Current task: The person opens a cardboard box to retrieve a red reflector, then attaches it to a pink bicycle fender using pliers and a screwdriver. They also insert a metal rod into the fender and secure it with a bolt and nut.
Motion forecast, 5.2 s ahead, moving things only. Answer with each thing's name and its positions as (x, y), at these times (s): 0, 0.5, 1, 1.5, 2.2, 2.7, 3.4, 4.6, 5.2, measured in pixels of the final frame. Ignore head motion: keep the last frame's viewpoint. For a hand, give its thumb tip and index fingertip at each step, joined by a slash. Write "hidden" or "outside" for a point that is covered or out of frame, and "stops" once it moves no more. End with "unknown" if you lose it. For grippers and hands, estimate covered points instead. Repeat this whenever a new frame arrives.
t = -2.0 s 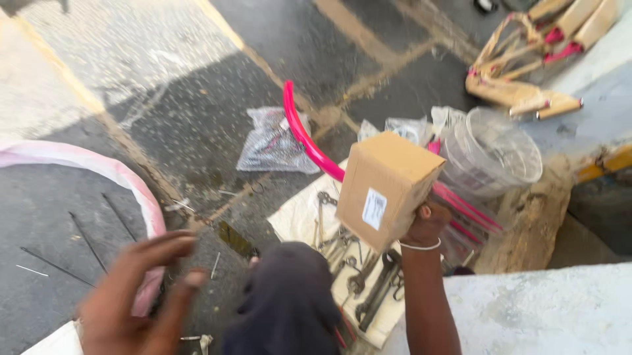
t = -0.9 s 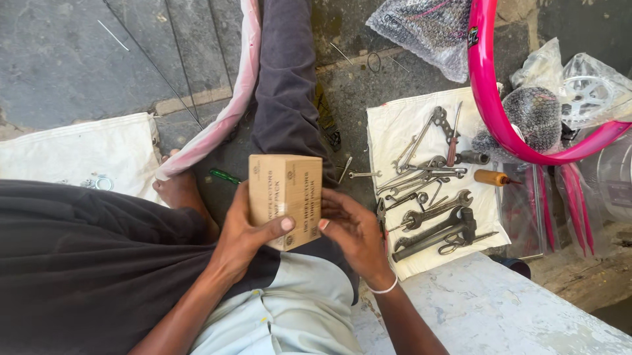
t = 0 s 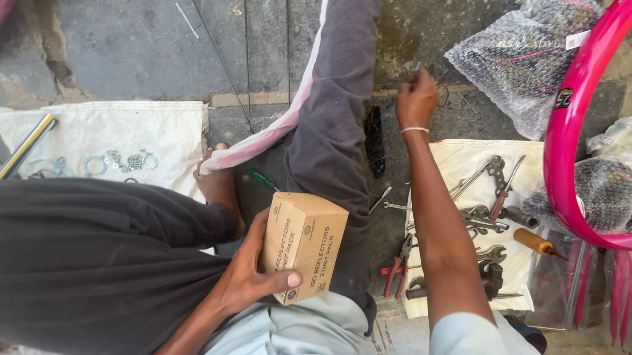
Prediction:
brown cardboard reflector box: (304, 247) (316, 268) (316, 274) (316, 276) (313, 272) (318, 276) (334, 284) (344, 273) (337, 272)
short thin silver rod: (416, 71) (391, 253) (352, 280) (332, 293) (343, 259) (348, 271) (364, 288) hidden hidden
left hand: (296, 279)/(281, 207) (316, 310)/(292, 213) (317, 317)/(290, 217) (317, 319)/(290, 217) (318, 314)/(293, 217) (322, 317)/(292, 215) (332, 327)/(328, 232) (337, 313)/(321, 237) (325, 303)/(315, 234)
right hand: (409, 86)/(410, 82) (401, 258)/(397, 247) (358, 293)/(362, 276) (333, 298)/(335, 290) (348, 262)/(344, 256) (366, 268)/(347, 271) (373, 271)/(363, 279) (430, 191)/(433, 184) (357, 289)/(379, 223)

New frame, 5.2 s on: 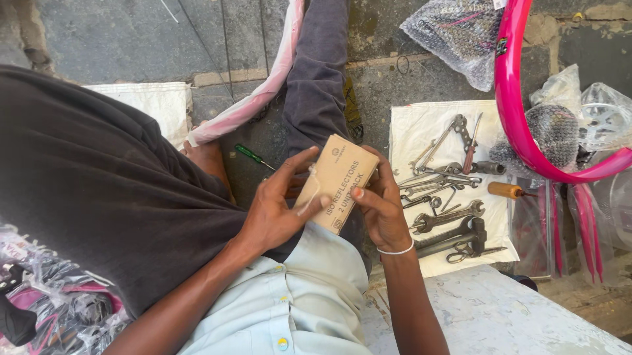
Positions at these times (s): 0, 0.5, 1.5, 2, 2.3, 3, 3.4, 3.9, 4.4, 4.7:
brown cardboard reflector box: (336, 183) (352, 173) (359, 176) (349, 169) (344, 167) (418, 108) (391, 130) stops
red reflector with black housing: hidden hidden hidden hidden hidden hidden hidden (391, 144) (421, 163) (420, 160)
left hand: (329, 204)/(313, 149) (293, 141)/(270, 120) (352, 166)/(342, 148) (331, 131)/(312, 116) (318, 131)/(304, 122) (410, 109)/(408, 69) (370, 108)/(367, 109) (361, 112)/(356, 115) stops
right hand: (354, 192)/(364, 149) (371, 183)/(380, 153) (370, 191)/(376, 166) (381, 184)/(382, 199) (396, 175)/(382, 190) (447, 144)/(439, 144) (409, 161)/(403, 162) (399, 152)/(406, 139) (420, 163)/(428, 163) (396, 144)/(400, 144)

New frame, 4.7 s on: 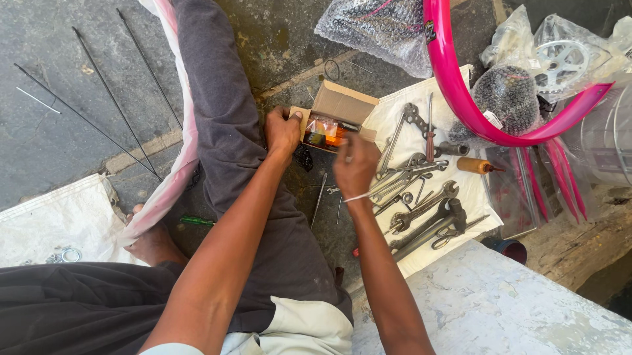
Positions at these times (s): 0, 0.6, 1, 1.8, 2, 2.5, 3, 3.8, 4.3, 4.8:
brown cardboard reflector box: (334, 122) (333, 119) (333, 115) (332, 118) (333, 120) (330, 120) (325, 118) (546, 152) hidden hidden
red reflector with black housing: hidden (393, 141) (385, 119) stops
left hand: (298, 113)/(295, 116) (302, 106)/(296, 110) (307, 128)/(316, 113) (300, 124)/(298, 121) (303, 120)/(299, 120) (310, 131)/(296, 129) (304, 130)/(284, 121) (299, 115)/(292, 111) (307, 124)/(301, 116) (311, 131)/(305, 125)
right hand: (346, 139)/(351, 135) (378, 135)/(389, 140) (354, 138)/(356, 138) (342, 138)/(341, 129) (340, 145)/(338, 133) (339, 144)/(340, 134) (332, 149)/(337, 129) (560, 165)/(543, 155) (372, 165)/(381, 161) (379, 139)/(384, 135)

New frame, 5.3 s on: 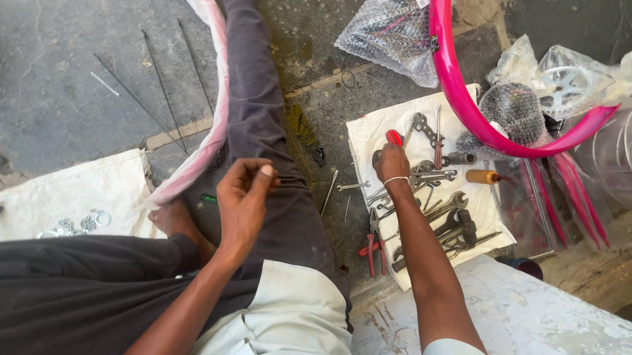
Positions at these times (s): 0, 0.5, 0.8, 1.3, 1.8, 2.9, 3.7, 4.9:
red reflector with black housing: (379, 158) (252, 218) (229, 225) (226, 218) (231, 219) (310, 181) (347, 157) (347, 157)
pink fender in plastic wrap: (221, 99) (221, 99) (221, 99) (221, 99) (221, 99) (221, 99) (226, 101) outside
left hand: (269, 169)/(271, 166) (256, 238)/(243, 200) (244, 239)/(224, 204) (239, 235)/(218, 208) (241, 234)/(219, 208) (215, 204)/(189, 176) (222, 152)/(211, 140) outside/(19, 142)
right hand: (383, 155)/(384, 153) (274, 201)/(265, 212) (255, 209)/(249, 216) (258, 212)/(253, 210) (260, 212)/(250, 210) (312, 168)/(306, 169) (353, 174)/(360, 175) (198, 182)/(203, 169)

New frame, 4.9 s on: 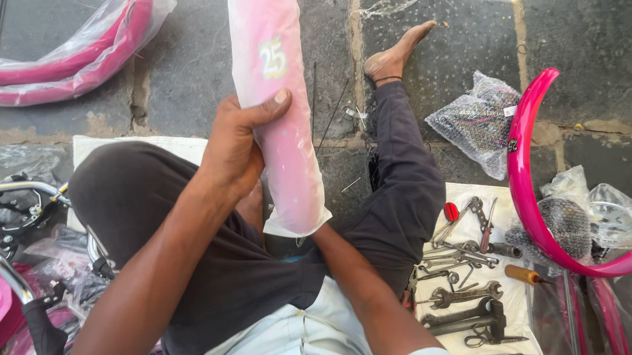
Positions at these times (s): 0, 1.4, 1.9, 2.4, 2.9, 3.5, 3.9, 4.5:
red reflector with black housing: (412, 211) (412, 211) (412, 211) (412, 211) (417, 186) (348, 172) (340, 167) (329, 153)
pink fender in plastic wrap: (274, 69) (316, 69) (319, 73) (313, 87) (312, 94) (332, 87) (340, 80) (323, 79)
green-handled screwdriver: hidden (326, 165) (336, 179) (391, 213) hidden hidden hidden hidden
left hand: (283, 94)/(291, 92) (304, 106)/(317, 128) (312, 108)/(325, 127) (314, 103)/(323, 120) (314, 113)/(322, 130) (323, 119)/(336, 141) (326, 123)/(339, 144) (327, 165)/(334, 138)
right hand: (287, 175)/(294, 167) (314, 164)/(329, 149) (314, 163)/(333, 151) (385, 208)/(398, 211) (416, 186)/(420, 181) (349, 191)/(367, 154) (340, 185)/(355, 149) (361, 156)/(364, 131)

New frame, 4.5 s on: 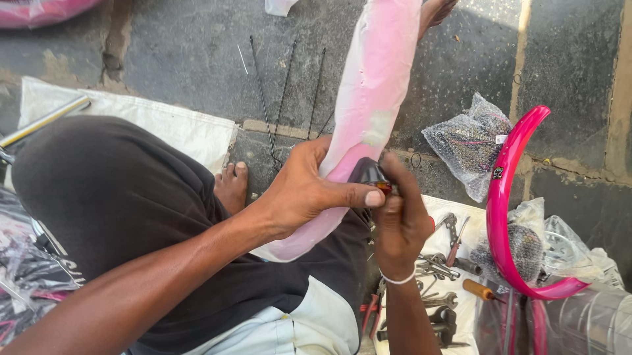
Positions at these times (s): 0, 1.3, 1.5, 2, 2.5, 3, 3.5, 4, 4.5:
red reflector with black housing: (369, 177) (320, 142) (301, 140) (318, 146) (320, 151) (321, 151) (321, 151) (323, 154) (324, 156)
pink fender in plastic wrap: (371, 89) (367, 105) (358, 70) (375, 90) (387, 85) (393, 81) (393, 79) (394, 80) (392, 86)
left hand: (376, 198)/(377, 161) (353, 164)/(325, 116) (331, 153)/(320, 125) (340, 158)/(330, 136) (341, 164)/(331, 142) (337, 168)/(331, 143) (338, 171)/(330, 142) (343, 171)/(334, 146) (343, 172)/(334, 145)
right hand: (398, 184)/(400, 154) outside (476, 52)/(466, 24) (394, 172)/(390, 160) (346, 162)/(339, 154) (341, 171)/(337, 155) (338, 168)/(343, 161) (367, 174)/(348, 154) (365, 175)/(346, 157)

